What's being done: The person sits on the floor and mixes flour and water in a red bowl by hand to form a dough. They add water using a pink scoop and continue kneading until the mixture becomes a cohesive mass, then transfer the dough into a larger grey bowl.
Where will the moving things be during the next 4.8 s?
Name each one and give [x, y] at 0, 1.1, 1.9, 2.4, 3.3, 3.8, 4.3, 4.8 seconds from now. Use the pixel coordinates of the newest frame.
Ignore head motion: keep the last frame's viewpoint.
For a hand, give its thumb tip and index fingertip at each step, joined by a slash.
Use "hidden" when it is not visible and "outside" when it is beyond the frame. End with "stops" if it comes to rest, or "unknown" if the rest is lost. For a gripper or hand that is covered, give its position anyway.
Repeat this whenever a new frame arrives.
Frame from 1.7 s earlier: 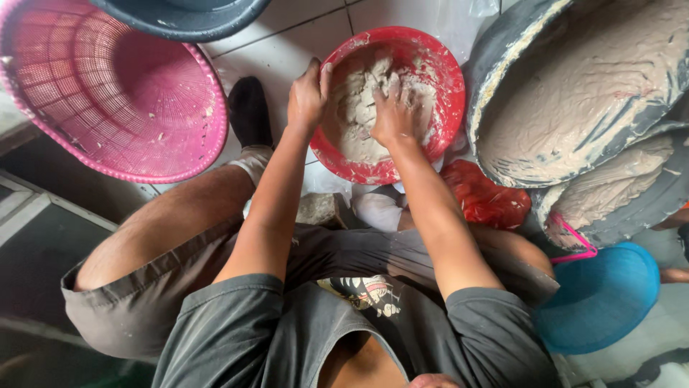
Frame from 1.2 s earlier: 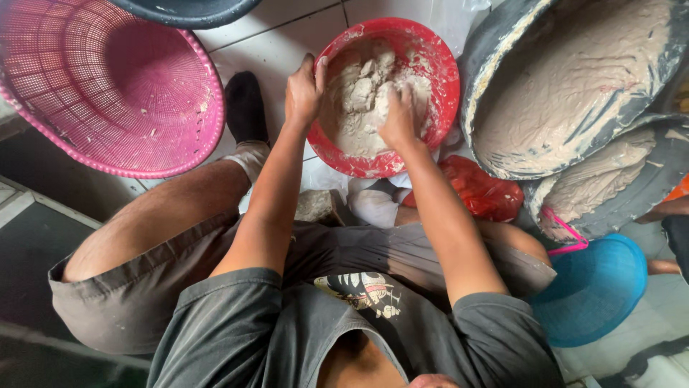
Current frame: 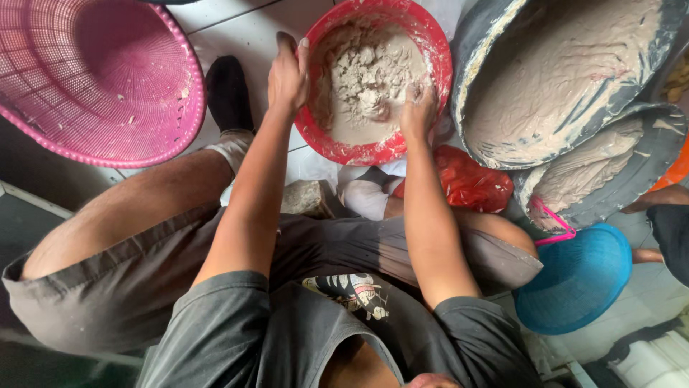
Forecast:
pale wet dough: [369, 84] [364, 83] [363, 84] [360, 82] [354, 87] stops
left hand: [302, 44]/[293, 52] [308, 41]/[304, 55] [303, 35]/[298, 46] [304, 45]/[297, 56] [289, 92]/[284, 93] [288, 59]/[287, 65] [288, 57]/[289, 65] [287, 56]/[289, 70]
right hand: [409, 80]/[427, 65] [389, 65]/[404, 58] [328, 128]/[344, 104] [328, 120]/[351, 86] [377, 72]/[401, 51] [375, 39]/[397, 31] [350, 135]/[345, 109] [365, 96]/[360, 70]

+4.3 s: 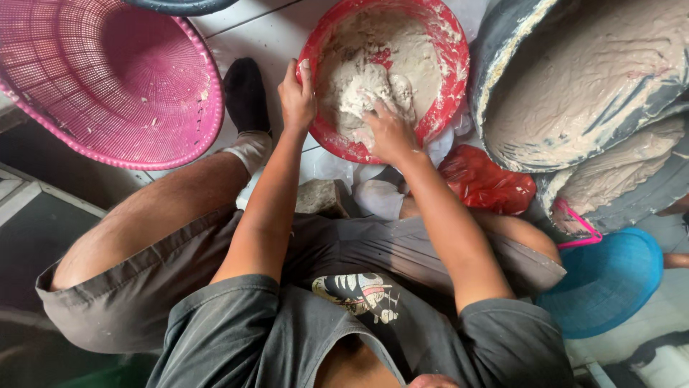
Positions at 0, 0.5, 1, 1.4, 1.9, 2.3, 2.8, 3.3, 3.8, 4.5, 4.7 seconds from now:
red plastic bowl: [382, 78] [381, 75] [379, 89] [380, 91] [379, 93] [380, 92] [391, 81] [387, 86] [392, 77] [393, 71] [393, 71]
pale wet dough: [372, 86] [371, 86] [380, 97] [375, 95] [364, 95] [377, 101] [389, 96] [388, 91] [390, 84] [437, 118] [451, 141]
left hand: [305, 56]/[305, 63] [304, 56]/[306, 69] [304, 58]/[301, 69] [308, 60]/[304, 63] [306, 56]/[303, 60] [308, 48]/[304, 58] [308, 68]/[313, 81] [304, 76]/[306, 81] [306, 50]/[309, 72] [307, 0]/outside [278, 5]/outside
right hand: [366, 134]/[362, 107] [383, 93]/[378, 67] [414, 71]/[430, 64] [420, 64]/[415, 61] [359, 67]/[389, 52] [360, 139]/[361, 113] [390, 114]/[410, 59] [383, 108]/[374, 55] [388, 99]/[379, 58] [388, 92]/[428, 57] [419, 92]/[432, 64]

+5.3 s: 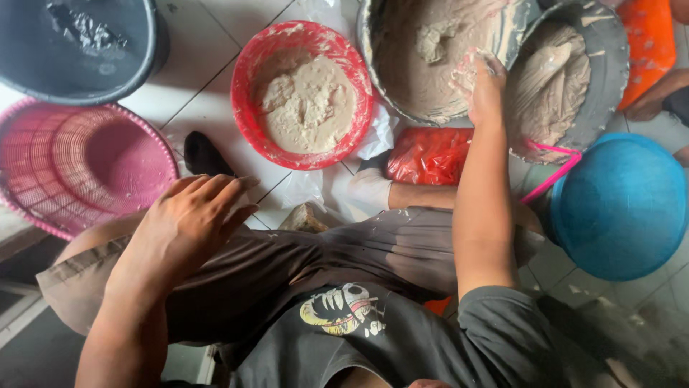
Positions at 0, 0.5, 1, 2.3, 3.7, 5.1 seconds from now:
red plastic bowl: [303, 95] [303, 95] [307, 116] [316, 123] [316, 121] [315, 116]
pale wet dough: [305, 105] [290, 97] [305, 102] [308, 124] [314, 130] [300, 129]
left hand: [251, 213]/[244, 190] [262, 223]/[258, 188] [278, 160]/[265, 148] [269, 156]/[261, 145] [266, 142]/[257, 137] [269, 154]/[261, 161]
right hand: [470, 51]/[467, 47] [333, 85]/[347, 87] [322, 80]/[341, 74] [301, 149]/[322, 114] [460, 37]/[482, 18] [292, 108]/[300, 109]

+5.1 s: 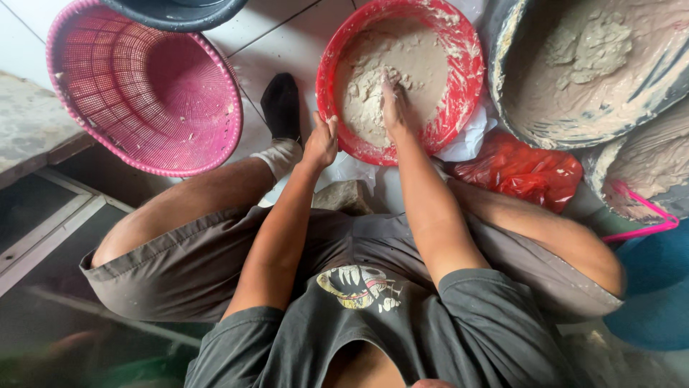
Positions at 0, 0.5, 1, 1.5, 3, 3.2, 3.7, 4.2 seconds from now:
pale wet dough: [379, 92] [376, 91] [360, 102] [363, 96] [386, 95] [384, 98] [382, 102] [376, 101]
right hand: [380, 68]/[386, 65] [368, 75]/[379, 71] [346, 96]/[345, 85] [340, 123]/[358, 82] [421, 83]/[417, 81] [418, 55]/[416, 49] [375, 46]/[393, 45] [347, 62]/[385, 40]

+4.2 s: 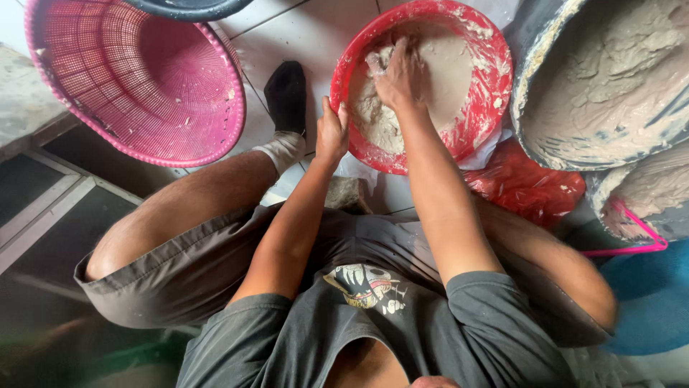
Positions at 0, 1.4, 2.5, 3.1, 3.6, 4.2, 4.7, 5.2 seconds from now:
red plastic bowl: [421, 86] [418, 104] [416, 100] [421, 102] [419, 111] [416, 79] [423, 72] [426, 81]
pale wet dough: [388, 95] [395, 111] [403, 114] [402, 113] [392, 120] [419, 108] [413, 93] [418, 101]
left hand: [345, 98]/[336, 95] [348, 94]/[335, 91] [347, 86]/[336, 85] [353, 82]/[349, 87] [353, 86]/[347, 93] [342, 74]/[341, 77] [356, 112]/[355, 107] [342, 67]/[342, 78]
right hand: [360, 51]/[403, 28] [377, 130]/[357, 112] [574, 72]/[577, 70] [410, 57]/[433, 50] [369, 127]/[384, 97] [438, 112]/[437, 101] outside [451, 73]/[480, 70]

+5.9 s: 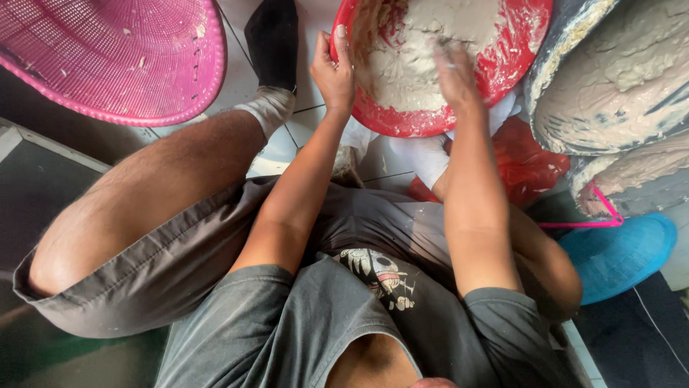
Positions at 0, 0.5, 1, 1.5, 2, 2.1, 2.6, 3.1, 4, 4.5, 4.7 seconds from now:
red plastic bowl: [441, 39] [439, 36] [434, 39] [429, 50] [410, 29] [410, 29] [409, 32] [416, 36] [415, 36] [410, 40] [407, 35]
pale wet dough: [420, 63] [415, 62] [412, 66] [401, 87] [400, 48] [400, 48] [397, 51] [399, 52] [377, 54] [359, 45] [353, 35]
left hand: [340, 22]/[340, 43] [339, 17]/[338, 40] [333, 19]/[332, 41] [333, 10]/[326, 41] outside/[315, 16] outside/[317, 13] [312, 8]/[318, 12] [316, 24]/[321, 43] [313, 34]/[315, 50] [305, 35]/[309, 50] [303, 34]/[309, 44]
right hand: [433, 44]/[436, 50] [389, 61]/[412, 52] [361, 96]/[385, 58] [371, 119]/[382, 86] [684, 76]/outside outside [415, 65]/[421, 63] [397, 67]/[389, 59] [376, 28]/[356, 25] outside outside

